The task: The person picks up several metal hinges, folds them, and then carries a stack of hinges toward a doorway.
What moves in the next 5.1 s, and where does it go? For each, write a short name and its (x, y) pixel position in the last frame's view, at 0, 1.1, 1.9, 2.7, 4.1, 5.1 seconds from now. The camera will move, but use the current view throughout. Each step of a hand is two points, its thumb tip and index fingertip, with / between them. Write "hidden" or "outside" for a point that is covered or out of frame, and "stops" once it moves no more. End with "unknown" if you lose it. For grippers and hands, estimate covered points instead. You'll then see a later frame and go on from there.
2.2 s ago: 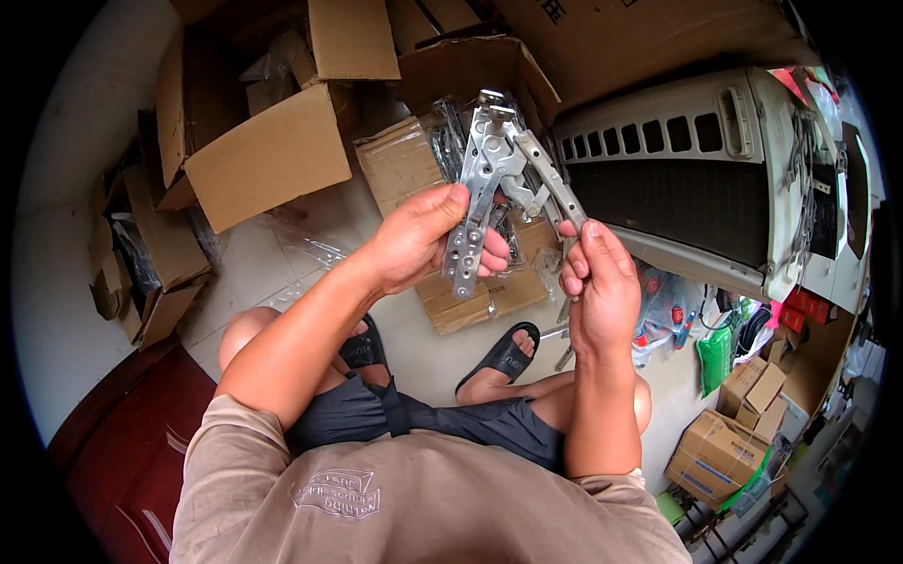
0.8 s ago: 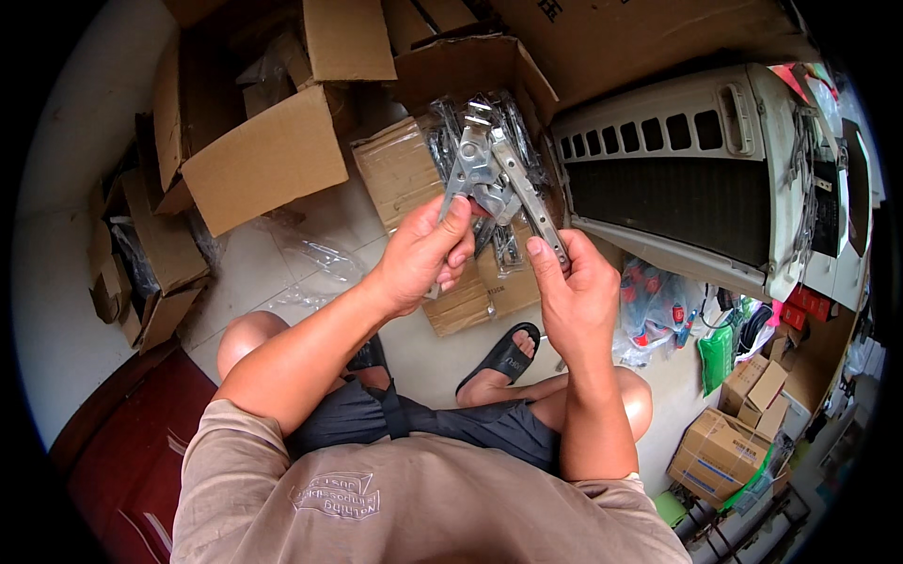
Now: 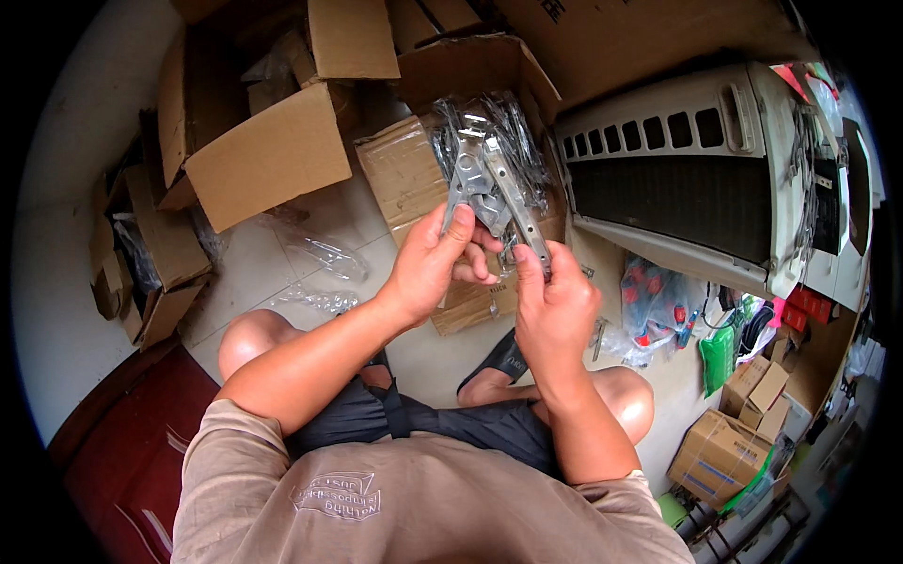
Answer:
silver folding metal hinge: (480, 190) (457, 206) (455, 208) (463, 209) (472, 205) (471, 210)
silver folding metal hinge: (492, 189) (467, 206) (469, 213) (474, 209) (483, 208) (484, 213)
left hand: (463, 202)/(487, 228) (462, 219)/(481, 239) (456, 216)/(478, 243) (440, 197)/(491, 222) (455, 198)/(494, 222) (456, 205)/(493, 227)
right hand: (525, 252)/(536, 248) (464, 280)/(481, 243) (457, 294)/(474, 266) (477, 268)/(479, 267) (476, 271)/(484, 276) (472, 282)/(484, 279)

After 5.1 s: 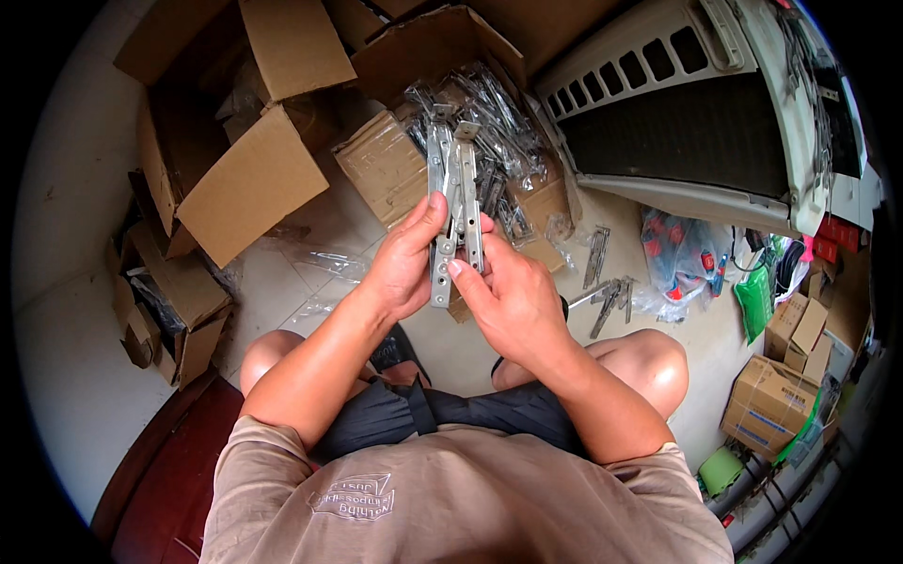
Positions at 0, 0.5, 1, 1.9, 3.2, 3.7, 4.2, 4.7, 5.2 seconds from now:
silver folding metal hinge: (447, 195) (431, 196) (412, 191) (421, 198) (427, 200) (421, 195) (422, 200) (423, 205) (423, 208)
silver folding metal hinge: (461, 195) (445, 198) (425, 187) (431, 198) (436, 201) (429, 197) (431, 202) (432, 206) (432, 209)
silver folding metal hinge: (624, 296) (624, 296) (624, 296) (624, 296) (616, 304) (627, 308) (644, 304) (644, 300) (637, 295)
left hand: (430, 193)/(476, 207) (413, 187)/(461, 210) (396, 180)/(438, 199) (411, 178)/(448, 185) (423, 186)/(447, 194) (415, 183)/(442, 188) (414, 186)/(443, 193) stops
right hand: (460, 270)/(476, 264) (448, 294)/(471, 287) (449, 349)/(458, 338) (454, 357)/(461, 334) (596, 317)/(628, 318) (610, 321)/(646, 317) (632, 319)/(663, 308) (634, 318)/(654, 305) (628, 313)/(647, 300)

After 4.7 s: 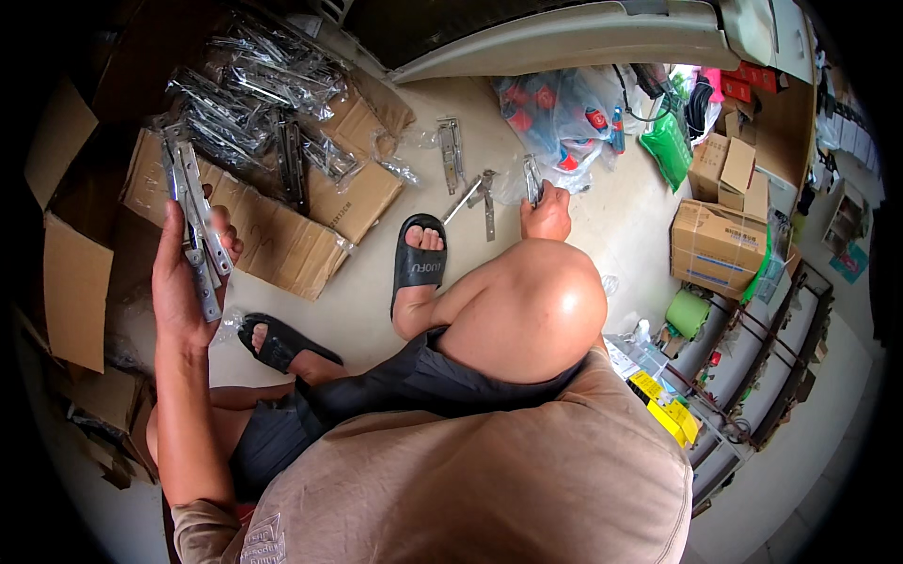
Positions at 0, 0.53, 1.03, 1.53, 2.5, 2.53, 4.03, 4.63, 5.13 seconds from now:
silver folding metal hinge: (190, 216) (193, 219) (198, 219) (200, 219) (203, 218) (205, 216) (199, 268) (184, 280) (112, 383)
silver folding metal hinge: (200, 210) (204, 215) (203, 218) (190, 218) (157, 219) (125, 231) (151, 307) (112, 383) (112, 383)
silver folding metal hinge: (532, 180) (523, 178) (520, 167) (519, 166) (504, 156) (508, 153) (491, 168) (300, 177) (217, 163)
right hand: (526, 205)/(545, 183) (516, 201)/(535, 180) (509, 189)/(532, 171) (499, 176)/(522, 172) (500, 172)/(502, 165) (502, 173)/(504, 166) (497, 186)/(494, 176) (307, 191)/(305, 177) (239, 211)/(241, 187)

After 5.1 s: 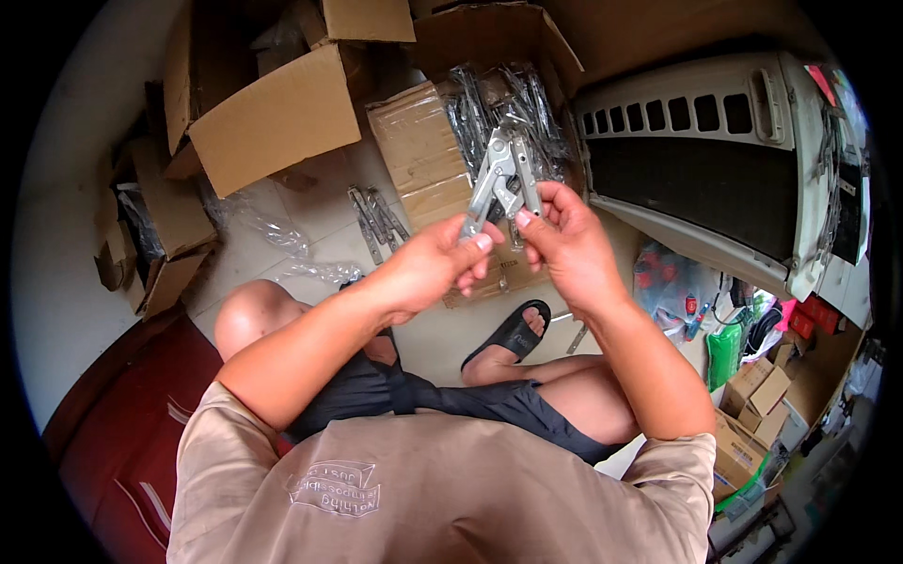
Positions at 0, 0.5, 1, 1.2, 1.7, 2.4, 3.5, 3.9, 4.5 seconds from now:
silver folding metal hinge: (504, 172) (485, 182) (465, 265) (466, 262) (480, 196) (488, 200) (533, 284) (539, 277) (546, 267)
left hand: (491, 239)/(499, 242) (424, 241)/(439, 189) (372, 292)/(418, 251) (383, 290)/(418, 258) (408, 232)/(420, 250) (509, 258)/(493, 227) (389, 215)/(350, 219) (389, 213)/(370, 222) (364, 210)/(368, 216)
right hand: (516, 217)/(516, 202) (562, 224)/(558, 199) (560, 275)/(543, 258) (557, 271)/(547, 251) (559, 221)/(570, 213) (500, 212)/(496, 224) (551, 299)/(560, 287) (560, 293)/(568, 283) (569, 285)/(578, 272)

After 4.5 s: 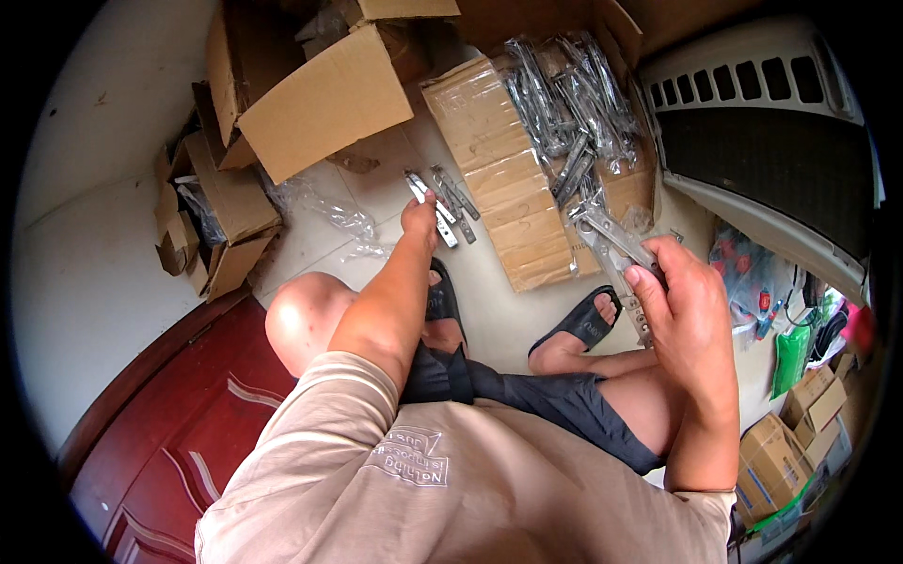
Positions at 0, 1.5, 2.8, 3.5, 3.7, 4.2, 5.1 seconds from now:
silver folding metal hinge: (430, 206) (422, 193) (415, 190) (436, 194) (455, 188) (479, 134) (473, 151)
silver folding metal hinge: (454, 200) (454, 200) (437, 199) (466, 201) (484, 193) (516, 139) (553, 155)
silver folding metal hinge: (614, 251) (542, 268) (705, 305) (736, 310) (699, 298) (666, 291) (666, 291)
left hand: (429, 190)/(433, 196) (436, 193)/(428, 201) (431, 184)/(429, 182) (455, 176)/(452, 170) (478, 172)/(472, 166) (497, 131)/(498, 130) (548, 158)/(557, 131)
right hand: (638, 273)/(648, 258) (628, 279)/(640, 266) (604, 266)/(615, 259) (629, 249)/(633, 243) (661, 271)/(664, 264) (652, 310)/(655, 310) (570, 202)/(588, 211)

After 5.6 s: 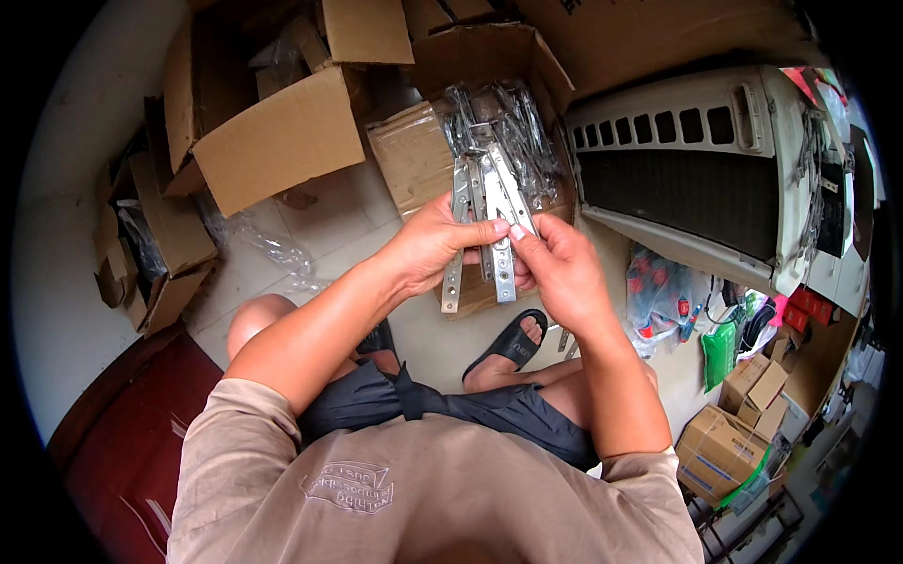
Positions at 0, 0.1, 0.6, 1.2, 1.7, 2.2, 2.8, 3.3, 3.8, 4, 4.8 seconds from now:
silver folding metal hinge: (464, 219) (466, 221) (464, 215) (450, 205) (468, 214) (484, 238) (462, 230) (452, 213) (455, 200) (459, 197) (469, 202)
silver folding metal hinge: (501, 207) (504, 210) (519, 185) (542, 176) (517, 205) (505, 227) (556, 185) (498, 206) (493, 190) (500, 190) (505, 197)
left hand: (509, 227)/(509, 210) (511, 228)/(509, 211) (509, 230)/(506, 204) (439, 145)/(490, 163) (438, 166)/(491, 176) (499, 231)/(506, 210) (466, 210)/(473, 216) (444, 190)/(460, 202) (451, 179)/(467, 177) (468, 190)/(475, 172) (474, 234)/(479, 195)
right hand: (516, 230)/(513, 248) (523, 230)/(519, 246) (589, 206)/(582, 226) (605, 202)/(587, 220) (533, 230)/(516, 241) (534, 238)/(527, 241) (591, 213)/(577, 214) (549, 229)/(520, 238) (528, 230)/(529, 223) (508, 250)/(546, 206) (518, 250)/(542, 194)

